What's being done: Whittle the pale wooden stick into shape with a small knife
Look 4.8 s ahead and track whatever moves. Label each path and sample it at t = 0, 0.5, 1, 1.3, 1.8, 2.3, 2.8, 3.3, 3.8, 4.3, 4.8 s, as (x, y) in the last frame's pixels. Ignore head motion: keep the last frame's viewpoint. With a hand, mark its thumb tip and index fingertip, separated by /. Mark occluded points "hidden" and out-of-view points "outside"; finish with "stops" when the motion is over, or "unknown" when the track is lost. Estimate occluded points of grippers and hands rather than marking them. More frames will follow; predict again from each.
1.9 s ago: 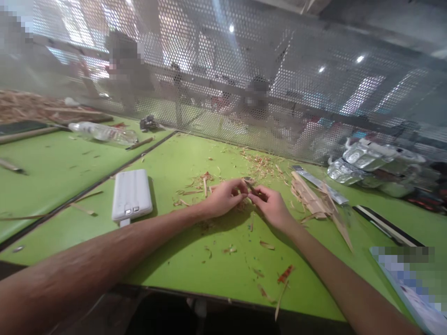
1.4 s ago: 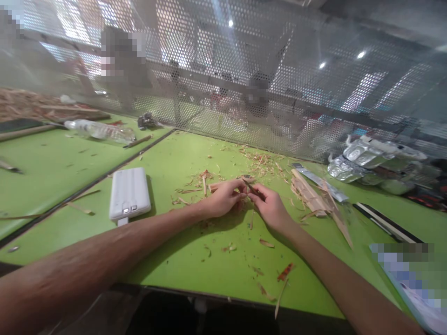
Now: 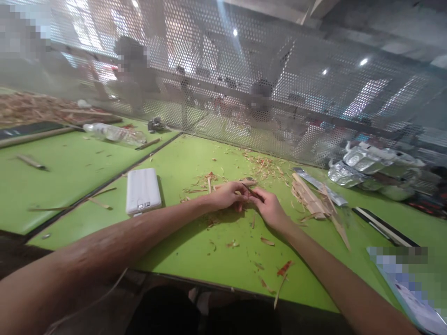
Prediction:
small pale wooden stick: (247, 198) (247, 193) (249, 193) (249, 194) (251, 192) (251, 189) (249, 190) (248, 192) stops

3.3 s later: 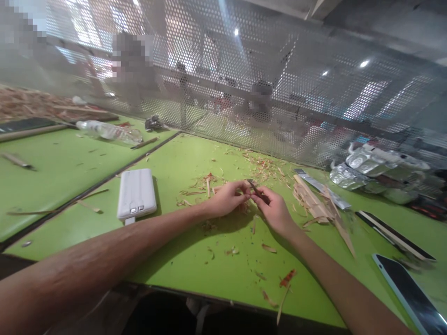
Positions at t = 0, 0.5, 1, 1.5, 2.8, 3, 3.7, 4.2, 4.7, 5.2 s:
small carving knife: (255, 188) (252, 191) (251, 192) (252, 191) (257, 193) (257, 194) (264, 192) (269, 191) (264, 193) (273, 183)
small pale wooden stick: (249, 195) (247, 197) (248, 199) (249, 198) (245, 194) (241, 189) (252, 201) (242, 198) hidden hidden
left hand: (250, 197)/(249, 198) (249, 196)/(248, 199) (251, 198)/(249, 202) (253, 200)/(250, 202) (245, 194)/(244, 194) (243, 189)/(242, 190) (244, 200)/(248, 202) (242, 197)/(247, 194) (244, 186)/(240, 187) (240, 192)/(241, 196)

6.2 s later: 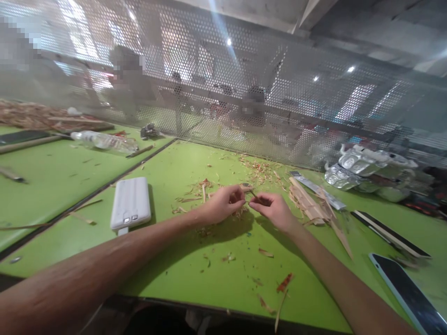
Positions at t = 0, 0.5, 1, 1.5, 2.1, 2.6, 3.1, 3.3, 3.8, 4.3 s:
left hand: (245, 204)/(242, 204) (247, 202)/(242, 207) (248, 205)/(245, 210) (246, 205)/(242, 208) (249, 206)/(243, 208) (250, 206)/(243, 209) (248, 207)/(243, 210) (249, 208)/(249, 211) (247, 207)/(244, 211) (248, 211)/(243, 212)

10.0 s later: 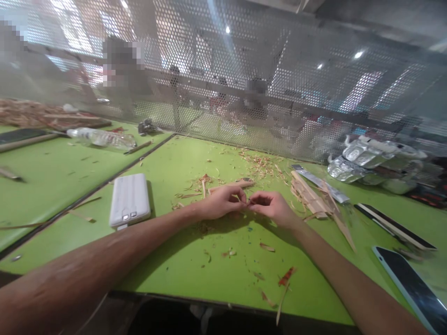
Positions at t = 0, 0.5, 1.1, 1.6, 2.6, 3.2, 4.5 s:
left hand: (248, 207)/(243, 207) (248, 207)/(243, 210) (246, 205)/(243, 205) (248, 206)/(246, 211) (249, 206)/(257, 191) (249, 209)/(250, 212) (249, 209)/(244, 214)

